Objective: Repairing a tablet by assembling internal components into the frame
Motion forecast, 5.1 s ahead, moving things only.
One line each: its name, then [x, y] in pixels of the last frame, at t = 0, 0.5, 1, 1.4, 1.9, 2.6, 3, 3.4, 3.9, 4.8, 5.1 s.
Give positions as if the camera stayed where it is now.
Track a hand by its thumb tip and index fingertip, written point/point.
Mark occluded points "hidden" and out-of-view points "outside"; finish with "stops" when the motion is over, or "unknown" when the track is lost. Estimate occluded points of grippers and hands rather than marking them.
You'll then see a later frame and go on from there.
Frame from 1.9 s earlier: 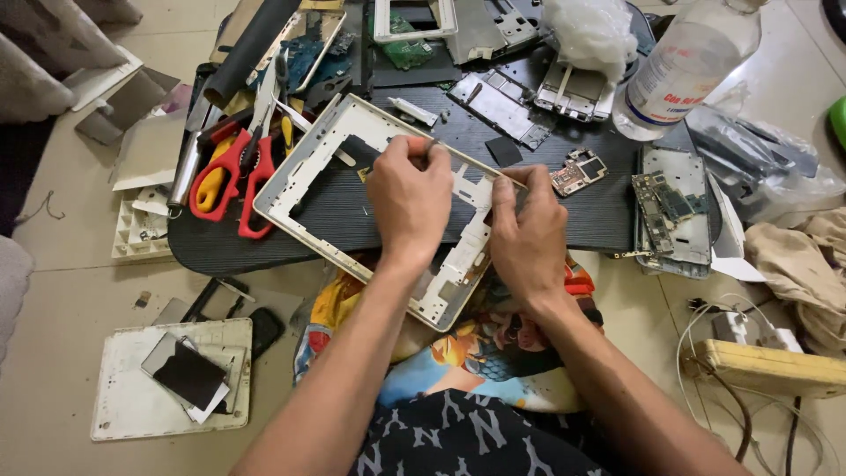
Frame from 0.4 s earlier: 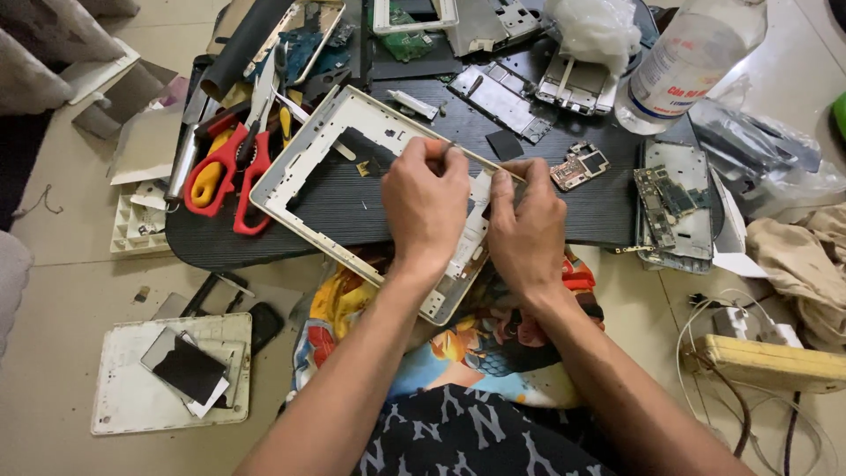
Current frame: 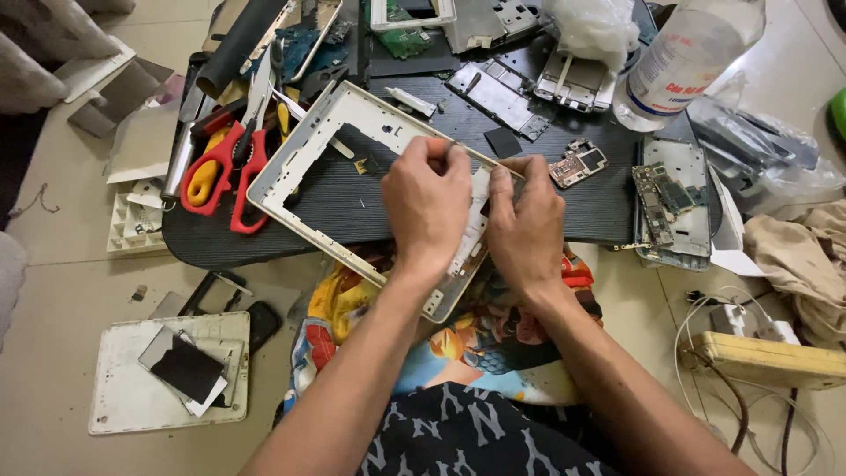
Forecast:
metal razor blade: [453, 144] [457, 145] [449, 143] [435, 136] [440, 139] [464, 150] [467, 150] [457, 149] [456, 147] [474, 153] [475, 154]
left hand: [455, 150]/[459, 156] [456, 151]/[462, 155] [457, 148]/[457, 152] [437, 144]/[440, 147] [442, 145]/[443, 150] [466, 157]/[468, 164] [466, 158]/[467, 166] [462, 157]/[461, 163] [461, 156]/[461, 161] [475, 163]/[476, 168] [477, 162]/[479, 168]

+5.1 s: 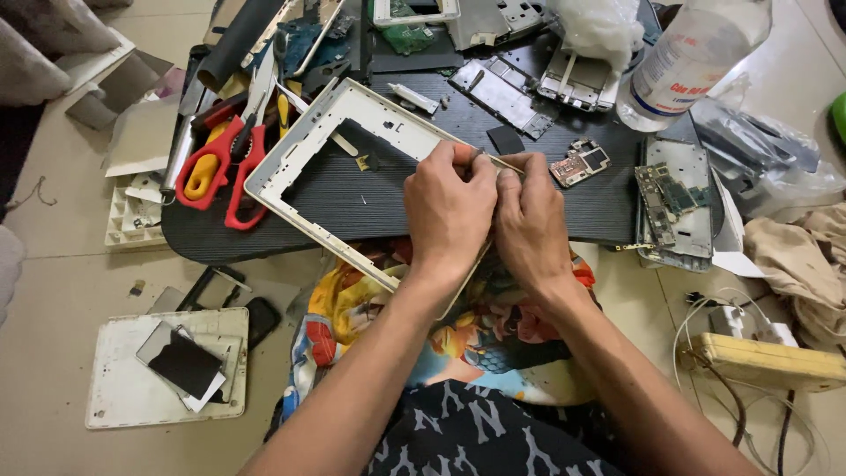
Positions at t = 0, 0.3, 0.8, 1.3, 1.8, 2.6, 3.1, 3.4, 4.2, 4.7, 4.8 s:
white tablet frame: [378, 198] [378, 200] [377, 198] [377, 197] [376, 199] [375, 197] [410, 184] [415, 194] [405, 202] stops
metal razor blade: [480, 152] [482, 154] [482, 153] [479, 152] [479, 152] [473, 149] [443, 105] [440, 104] [447, 126] [408, 111] [403, 112]
left hand: [482, 160]/[483, 166] [483, 164]/[485, 169] [484, 160]/[486, 165] [481, 159]/[481, 163] [482, 162]/[481, 165] [475, 157]/[475, 162] [441, 122]/[451, 134] [439, 120]/[445, 126] [442, 135]/[449, 147] [405, 125]/[413, 133] [398, 126]/[405, 133]
right hand: [506, 173]/[496, 162] [504, 172]/[496, 163] [506, 173]/[496, 161] [505, 172]/[497, 162] [503, 173]/[496, 161] [502, 171]/[495, 163] [531, 136]/[518, 144] [535, 134]/[527, 134] [529, 137]/[525, 140] stops

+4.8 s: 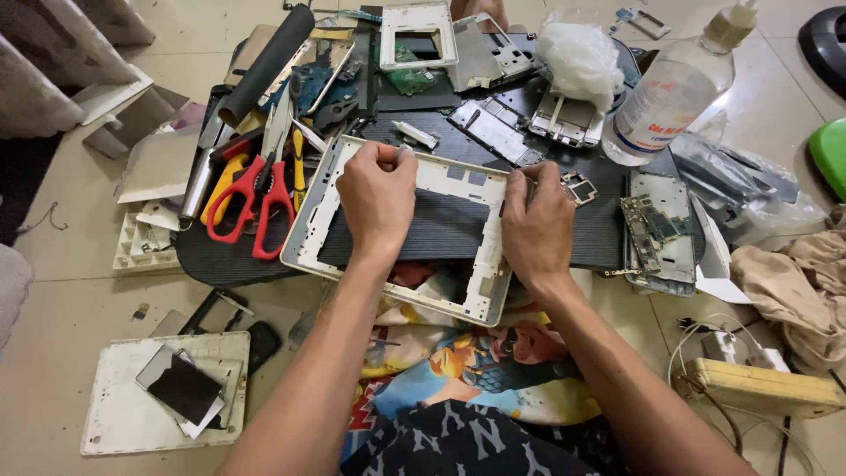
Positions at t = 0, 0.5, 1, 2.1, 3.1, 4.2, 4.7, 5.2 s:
left hand: [400, 160]/[406, 167] [405, 162]/[409, 171] [433, 168]/[439, 180] [421, 172]/[429, 181] [387, 157]/[393, 165] [396, 164]/[403, 169] [391, 165]/[399, 168] [402, 167]/[409, 171]
right hand: [517, 174]/[515, 176] [501, 180]/[516, 176] [504, 176]/[516, 175] [499, 180]/[516, 177] [504, 177]/[517, 177] [500, 181]/[513, 180] stops

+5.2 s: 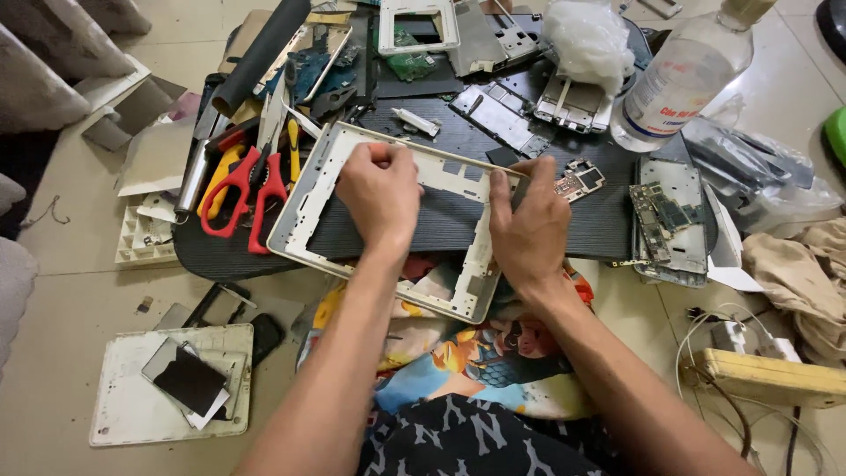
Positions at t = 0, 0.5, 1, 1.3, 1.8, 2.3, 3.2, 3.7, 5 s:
white tablet frame: [397, 221] [397, 219] [427, 204] [456, 208] [464, 210] [475, 214] [475, 216] [479, 215] [476, 196]
metal razor blade: hidden [406, 149] [356, 118] [273, 132] [352, 162] [387, 162] [443, 168] [458, 180] [438, 178]
left hand: [401, 156]/[409, 160] [410, 157]/[420, 166] [367, 125]/[363, 128] [275, 143]/[289, 150] [360, 170]/[354, 177] [388, 167]/[384, 172] [451, 181]/[427, 167] [407, 172]/[400, 161] [397, 151]/[390, 167]
right hand: [498, 167]/[514, 166] [497, 168]/[514, 166] [519, 140]/[520, 158] [533, 109]/[530, 131] [505, 100]/[525, 117] [476, 171]/[481, 149] [460, 173]/[449, 179] [463, 162]/[467, 157] [453, 175]/[457, 164]

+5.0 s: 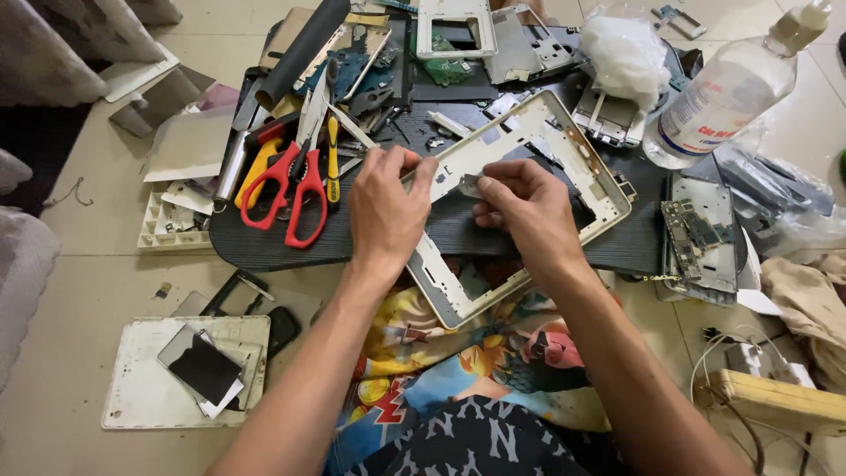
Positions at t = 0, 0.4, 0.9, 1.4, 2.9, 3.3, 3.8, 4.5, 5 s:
white tablet frame: [505, 205] [508, 223] [516, 214] [516, 215] [521, 205] [522, 204] [517, 185] [525, 195] [520, 190]
metal razor blade: [471, 185] [479, 178] [473, 179] [471, 171] [509, 190] [504, 192] [502, 194] [496, 194] [463, 178]
left hand: [433, 156]/[421, 171] [433, 171]/[423, 183] [440, 195]/[444, 190] [441, 196]/[445, 188] [447, 180]/[444, 176] [445, 180]/[446, 173] [434, 171]/[440, 168] [442, 187]/[443, 179] [441, 183]/[440, 181]
right hand: [485, 183]/[487, 172] [493, 175]/[498, 174] [486, 174]/[488, 180] [481, 168]/[482, 170] [519, 182]/[525, 179] [519, 180]/[523, 176] [562, 221]/[598, 196] [501, 203]/[510, 173] [468, 191]/[477, 182]

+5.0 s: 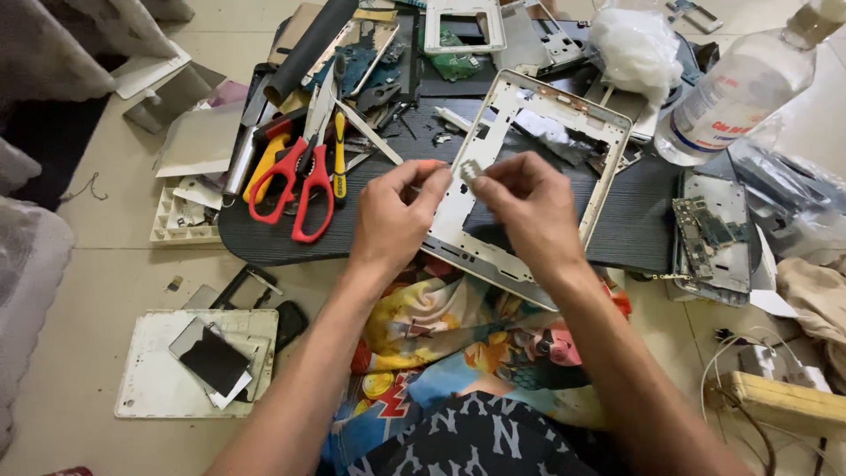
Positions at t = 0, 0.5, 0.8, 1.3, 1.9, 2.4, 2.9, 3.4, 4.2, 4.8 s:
white tablet frame: [529, 185] [528, 188] [527, 185] [534, 124] [498, 115] [527, 103] [525, 106] [530, 100] [528, 105] [525, 106]
metal razor blade: [471, 173] [431, 183] [437, 189] [438, 176] [423, 148] [422, 165] [455, 172] [464, 171] [470, 175] [477, 180]
left hand: [449, 178]/[448, 176] [419, 180]/[425, 178] [432, 191]/[441, 184] [433, 172]/[439, 165] [417, 138]/[421, 134] [410, 167]/[418, 160] [449, 179]/[453, 180] [463, 179]/[463, 183] [470, 184]/[470, 191] [479, 189]/[475, 194]
right hand: [476, 186]/[486, 177] [490, 152]/[514, 158] [464, 161]/[493, 156] [458, 182]/[456, 141] [604, 185]/[621, 198] [579, 153]/[576, 159] [572, 164]/[573, 170] [569, 162]/[578, 167] [566, 162]/[575, 170] [564, 163]/[572, 170]

